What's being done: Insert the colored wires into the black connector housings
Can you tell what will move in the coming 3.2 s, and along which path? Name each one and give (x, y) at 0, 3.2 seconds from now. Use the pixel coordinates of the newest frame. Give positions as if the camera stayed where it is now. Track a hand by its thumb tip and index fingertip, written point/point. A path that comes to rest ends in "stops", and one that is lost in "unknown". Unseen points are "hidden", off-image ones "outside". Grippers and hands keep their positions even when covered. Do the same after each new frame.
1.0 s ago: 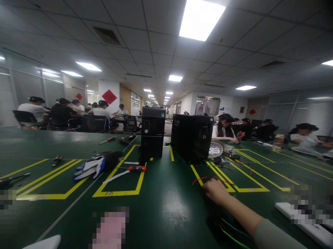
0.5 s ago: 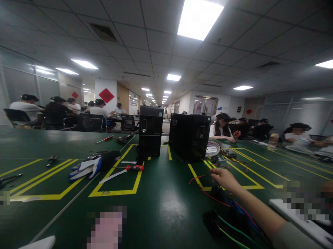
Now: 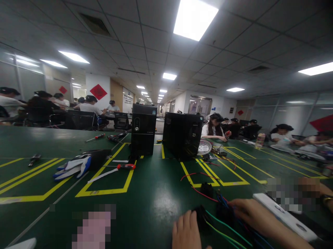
black connector with green and yellow wires: (199, 217) (173, 244)
left hand: outside/(195, 213) outside/(175, 233)
right hand: (237, 210)/(228, 206) (224, 185)/(217, 181)

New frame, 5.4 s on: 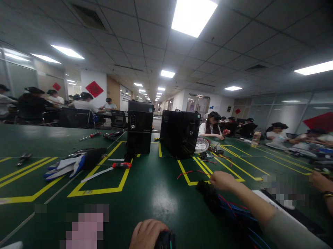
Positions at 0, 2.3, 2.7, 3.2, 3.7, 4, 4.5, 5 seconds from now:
black connector with green and yellow wires: (165, 241) (163, 242) (161, 244) stops
red wire: (194, 172) (222, 202) hidden hidden hidden hidden hidden (231, 209)
right hand: (210, 182)/(213, 183) (214, 187)/(209, 187) (217, 196)/(210, 196) (213, 194)/(212, 202) (213, 193)/(211, 199) (212, 193)/(210, 199) (216, 192)/(211, 188) (218, 187)/(220, 191)

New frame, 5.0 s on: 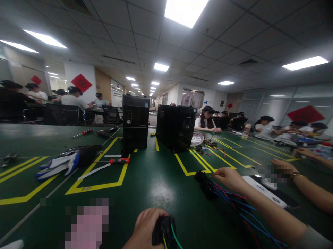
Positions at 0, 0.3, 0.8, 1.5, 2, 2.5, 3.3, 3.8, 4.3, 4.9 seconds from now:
black connector with green and yellow wires: (164, 230) (164, 230) (164, 230) (164, 230) (163, 230) (163, 230) (164, 230) (165, 221) (165, 223) (164, 226)
black connector with multicolored wires: (200, 177) (200, 178) (199, 177) (200, 177) (200, 177) (199, 178) (201, 178) (179, 157) (175, 157) (175, 157)
black connector housing: (209, 192) (209, 192) (209, 192) (209, 192) (209, 192) (209, 192) (209, 192) (209, 192) (209, 192) (200, 175)
red wire: (225, 193) hidden hidden hidden hidden hidden (213, 185) (202, 182) (192, 179) (192, 179)
left hand: (163, 245)/(168, 219) (163, 248)/(167, 220) (164, 248)/(168, 220) (164, 247)/(168, 220) (163, 247)/(168, 220) (163, 248)/(167, 220) (163, 247)/(168, 219) (167, 235)/(168, 218) (170, 241)/(168, 219) (163, 239)/(167, 216)
right hand: (213, 175)/(215, 179) (207, 179)/(211, 183) (206, 180)/(207, 183) (207, 181)/(205, 184) (208, 183)/(205, 187) (207, 185)/(204, 188) (217, 193)/(208, 178) (178, 156)/(180, 155) (197, 164)/(199, 164) (201, 177)/(198, 166)

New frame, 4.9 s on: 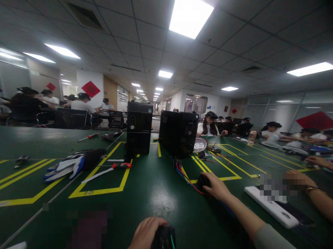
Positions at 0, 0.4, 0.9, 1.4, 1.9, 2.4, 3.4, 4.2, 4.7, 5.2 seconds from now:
black connector housing: (203, 183) (206, 208) stops
red and black wire pair: hidden hidden hidden hidden hidden hidden hidden (258, 248) (248, 232) (228, 200)
left hand: outside/(168, 226) outside/(168, 230) outside/(168, 231) outside/(168, 232) outside/(168, 231) outside/(169, 232) outside/(169, 231) outside/(169, 232) outside/(168, 230) outside/(170, 232)
right hand: (204, 186)/(201, 174) (221, 218)/(201, 197) (215, 198)/(218, 199) (219, 187)/(218, 195) (212, 198)/(214, 211) (212, 200)/(206, 199) (212, 198)/(205, 195) (210, 198)/(207, 200) (211, 188)/(215, 190) (227, 155)/(225, 156)

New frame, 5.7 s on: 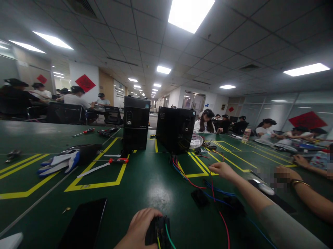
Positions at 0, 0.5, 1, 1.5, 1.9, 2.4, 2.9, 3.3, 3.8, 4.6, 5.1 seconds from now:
red and black wire pair: (215, 201) (218, 212) (220, 216) (224, 228) (223, 230) (221, 231) (221, 218) stops
blue wire: (219, 191) (219, 191) (219, 191) (219, 191) (219, 191) (219, 191) (218, 190) (217, 199) (208, 195) (203, 193) (200, 188)
right hand: (208, 166)/(212, 171) (213, 166)/(211, 164) (204, 190)/(200, 191) (201, 189)/(198, 193) (200, 187)/(197, 191) (201, 191)/(199, 195) (209, 178)/(212, 179) (208, 183)/(211, 184) (213, 190)/(208, 191) (211, 198)/(206, 201) (208, 195)/(202, 198)

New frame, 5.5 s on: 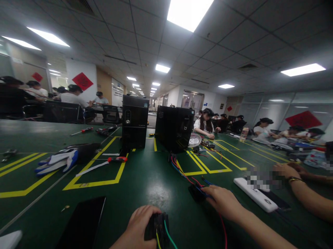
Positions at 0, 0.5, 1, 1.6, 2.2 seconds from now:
black connector with green and yellow wires: (158, 228) (157, 225) (160, 220) (158, 228) (158, 227)
black connector housing: (197, 193) (191, 159) (181, 158) stops
black connector housing: hidden hidden hidden (236, 206) (196, 218)
blue wire: (201, 185) (210, 182) (224, 187) (212, 183) (212, 183)
left hand: (154, 242)/(163, 218) (157, 241)/(162, 217) (161, 231)/(161, 217) (156, 241)/(162, 217) (155, 242)/(162, 217)
right hand: (209, 198)/(200, 191) (196, 161)/(196, 159) (183, 161)/(184, 157) (233, 208)/(228, 197) (197, 230)/(187, 207)

